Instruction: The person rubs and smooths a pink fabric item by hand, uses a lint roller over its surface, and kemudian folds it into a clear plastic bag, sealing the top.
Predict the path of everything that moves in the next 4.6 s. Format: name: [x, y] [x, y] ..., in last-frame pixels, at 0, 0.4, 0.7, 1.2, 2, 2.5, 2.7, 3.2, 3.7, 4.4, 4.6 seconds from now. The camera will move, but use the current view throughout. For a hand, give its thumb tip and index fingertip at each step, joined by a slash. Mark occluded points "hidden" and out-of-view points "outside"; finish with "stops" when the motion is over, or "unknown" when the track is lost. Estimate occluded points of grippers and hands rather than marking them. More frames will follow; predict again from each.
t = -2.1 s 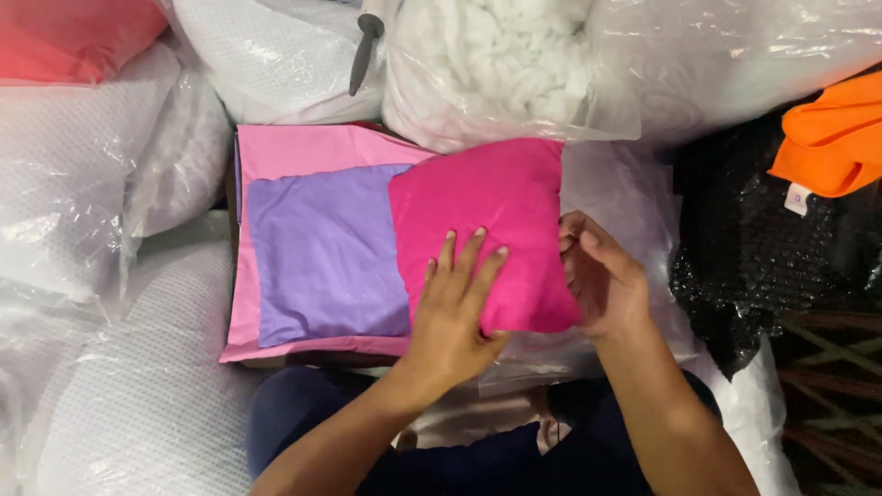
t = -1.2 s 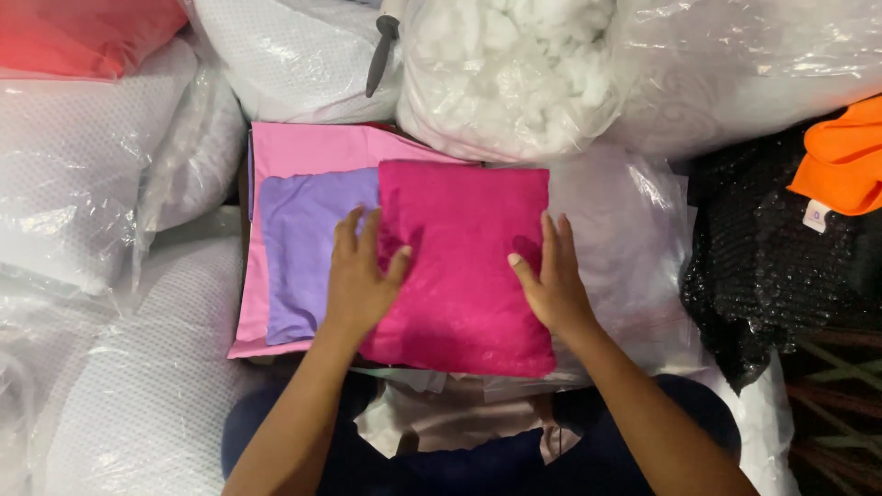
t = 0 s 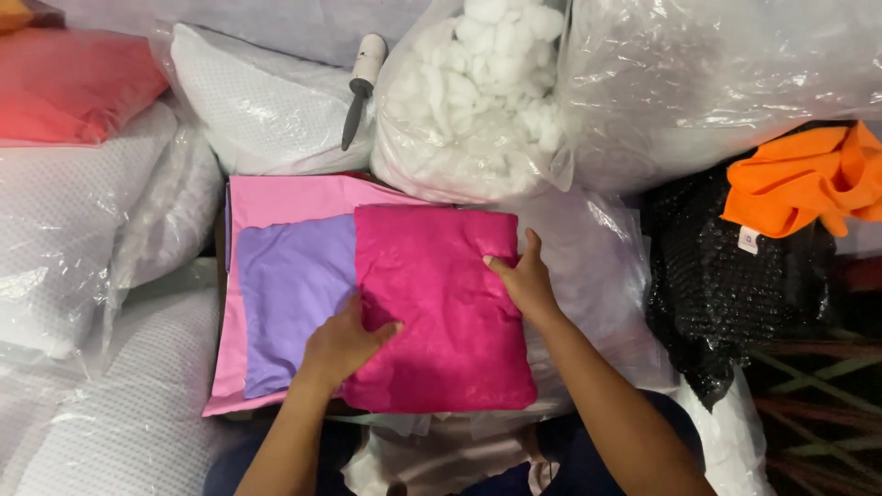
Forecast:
magenta cushion: [438, 306] [420, 336] [416, 327] [435, 302] [438, 304] [457, 301] stops
lint roller: [361, 87] [361, 87] [361, 87] [361, 87] [311, 80] [415, 366] [442, 384] [448, 406] [488, 342] [416, 300] [403, 283]
left hand: [394, 328]/[359, 292] [351, 286]/[338, 252] [360, 315]/[323, 287] [348, 286]/[308, 271] [379, 342]/[381, 275] [366, 350]/[359, 270] [366, 348]/[362, 267] [375, 336]/[350, 266] [351, 270]/[350, 267] [351, 271]/[358, 269] [345, 274]/[352, 274]
right hand: [486, 257]/[531, 230] [545, 288]/[565, 269] [478, 312]/[493, 276] [520, 272]/[532, 256] [332, 118]/[319, 120] [439, 408]/[442, 398] [465, 425]/[473, 404] [470, 441]/[477, 417] [497, 377]/[506, 362] [437, 326]/[444, 323] [431, 306]/[438, 305]

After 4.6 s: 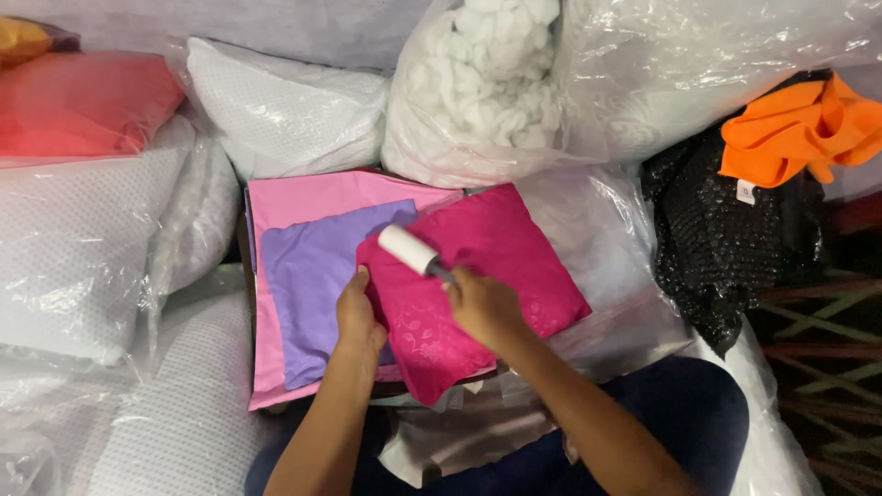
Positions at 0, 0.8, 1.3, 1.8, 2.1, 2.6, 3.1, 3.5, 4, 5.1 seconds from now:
magenta cushion: [469, 282] [465, 281] [464, 282] [493, 286] [574, 329] [490, 271] [490, 276] [491, 282] [484, 287] [492, 298]
lint roller: [429, 263] [583, 274] [559, 349] [614, 294] [647, 234] [622, 302] [542, 339] [545, 352] [531, 312] [572, 226]
left hand: [363, 266]/[368, 267] [363, 263]/[381, 257] [358, 265]/[375, 259] [446, 300]/[433, 311] [472, 439]/[497, 436] [426, 297]/[391, 261] [428, 306]/[423, 294] [437, 310]/[416, 293] [417, 285]/[406, 283] [399, 288]/[399, 283]
right hand: [450, 287]/[456, 287] [586, 311]/[593, 311] [564, 383]/[576, 371] [592, 315]/[589, 313] [607, 325]/[606, 317] [607, 335]/[605, 326] [557, 370]/[561, 349] [553, 376]/[559, 363] [538, 346]/[547, 329] [585, 252]/[583, 245]

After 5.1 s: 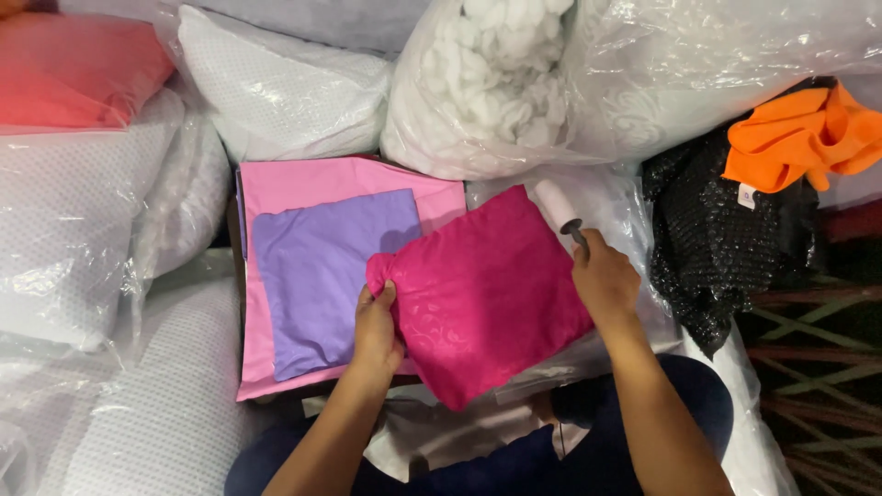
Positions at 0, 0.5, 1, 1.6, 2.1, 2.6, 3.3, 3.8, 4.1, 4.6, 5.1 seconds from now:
magenta cushion: [484, 293] [475, 293] [473, 291] [462, 272] [462, 279] [476, 297] [426, 257] [423, 255] [452, 253] [475, 277] [452, 293]
lint roller: [568, 223] [570, 240] [577, 274] [574, 315] [578, 322] [665, 298] [555, 334] [530, 295] [566, 259] [548, 278] [520, 248]
left hand: [389, 281]/[389, 276] [383, 274]/[385, 274] [384, 276]/[402, 278] [430, 316]/[391, 276] [405, 301]/[392, 278] [401, 304]/[350, 238] [484, 369]/[485, 315] [454, 342]/[465, 324] [393, 319]/[375, 311] [417, 288]/[396, 258] [375, 313]/[364, 298]
right hand: [579, 249]/[576, 243] [577, 272]/[581, 259] [585, 312]/[595, 293] [568, 359]/[578, 343] [569, 354]/[576, 346] [592, 307]/[606, 305] [553, 366]/[563, 346] [539, 328]/[548, 314] [560, 286]/[555, 284] [547, 298]/[541, 300] [533, 275]/[543, 265]

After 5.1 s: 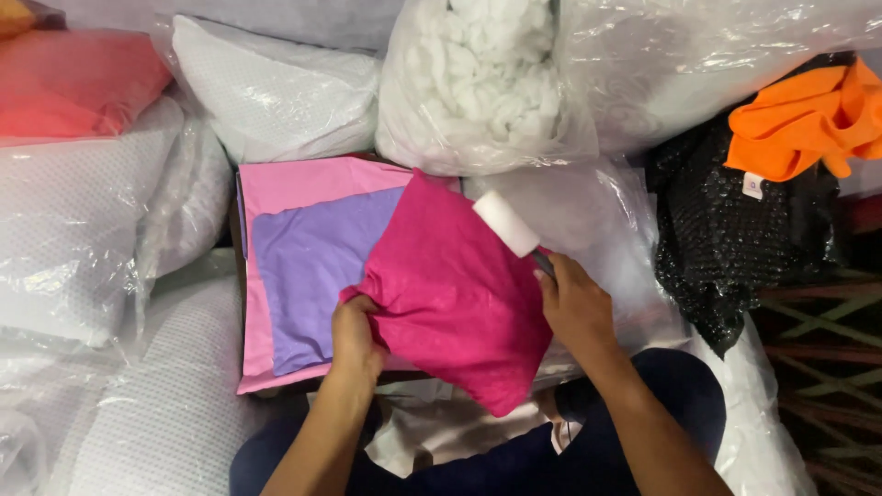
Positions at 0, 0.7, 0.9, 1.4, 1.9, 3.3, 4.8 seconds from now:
magenta cushion: [455, 289] [422, 250] [431, 259] [426, 260] [445, 274] [397, 273] [390, 276]
lint roller: [524, 244] [555, 249] [471, 332] [534, 317] [495, 303] [535, 315] [357, 55]
left hand: [379, 308]/[368, 294] [347, 247]/[341, 247] [364, 268]/[363, 263] [349, 266]/[356, 275] [393, 310]/[389, 272] [334, 286]/[315, 256] [341, 248]/[336, 224]
right hand: [537, 271]/[548, 261] [552, 274]/[560, 263] [487, 367]/[493, 348] [536, 347]/[546, 329] [509, 333]/[512, 316] [536, 359]/[541, 336] [367, 183]/[376, 145]

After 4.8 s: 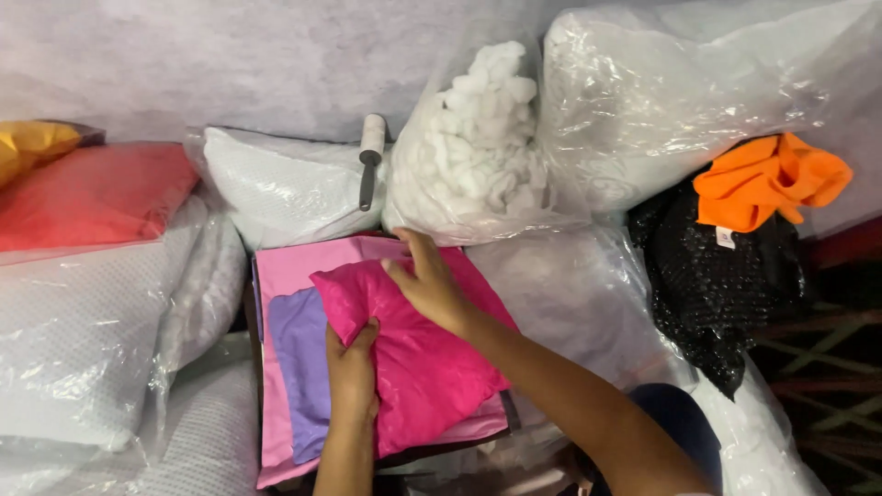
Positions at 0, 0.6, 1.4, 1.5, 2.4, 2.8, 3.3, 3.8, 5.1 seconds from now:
magenta cushion: [418, 351] [474, 359] [489, 348] [487, 347] [452, 326] [432, 308] [413, 311] [457, 348] [475, 376]
clear plastic zip bag: hidden hidden hidden hidden hidden [569, 318] [569, 318] [576, 313] [492, 350]
left hand: [371, 329]/[363, 306] [373, 332]/[367, 312] [425, 330]/[407, 307] [428, 331]/[409, 304] [480, 408]/[507, 347] [350, 332]/[345, 359] [391, 415]/[409, 403] [431, 438]/[448, 425] [471, 391]/[462, 354]
right hand: [389, 265]/[395, 231] [529, 316]/[525, 295] [510, 318]/[528, 274] [516, 317]/[537, 274] [518, 335]/[520, 317] [573, 362]/[571, 336] [579, 329]/[574, 324] [611, 276]/[603, 273] [516, 382]/[518, 378]

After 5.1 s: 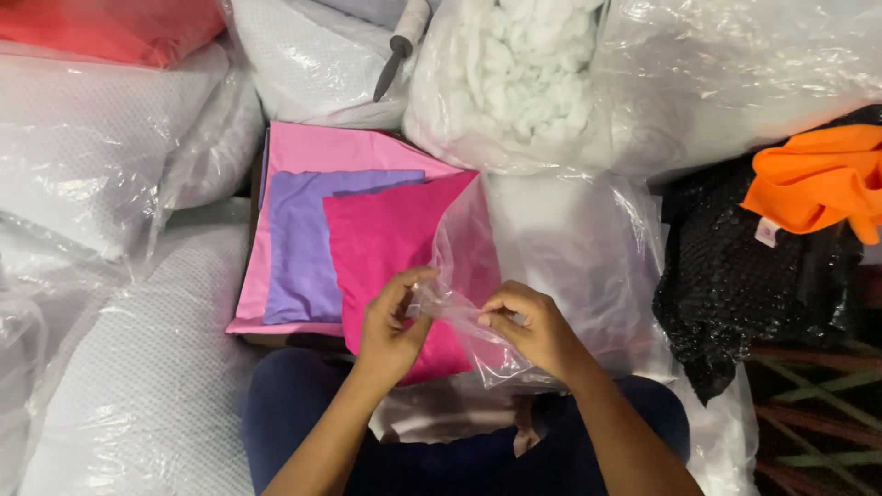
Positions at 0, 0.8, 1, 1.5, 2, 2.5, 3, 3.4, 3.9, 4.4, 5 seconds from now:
magenta cushion: [407, 273] [407, 273] [407, 273] [412, 280] [411, 291] [429, 281] [443, 267] [461, 278] [452, 278] [468, 283] [492, 288]
clear plastic zip bag: [469, 282] [413, 253] [290, 219] [264, 212] [224, 230] [254, 238] [289, 236] [346, 246] [307, 237] [330, 232] [292, 176]
left hand: [437, 315]/[436, 276] [340, 278]/[340, 254] [186, 263]/[180, 232] [262, 280]/[313, 269] [290, 270]/[322, 246] [336, 255]/[362, 241] [368, 258]/[384, 248] [439, 305]/[455, 310] [374, 260]/[403, 274] [408, 275]/[422, 256] [292, 257]/[278, 212]
right hand: [481, 320]/[485, 317] [480, 300]/[495, 270] [495, 268]/[503, 243] [459, 264]/[479, 251] [489, 272]/[497, 257] [501, 266]/[515, 245] [503, 271]/[493, 225] [462, 278]/[450, 243] [448, 285]/[447, 260] [435, 289]/[457, 265] [505, 287]/[511, 220]

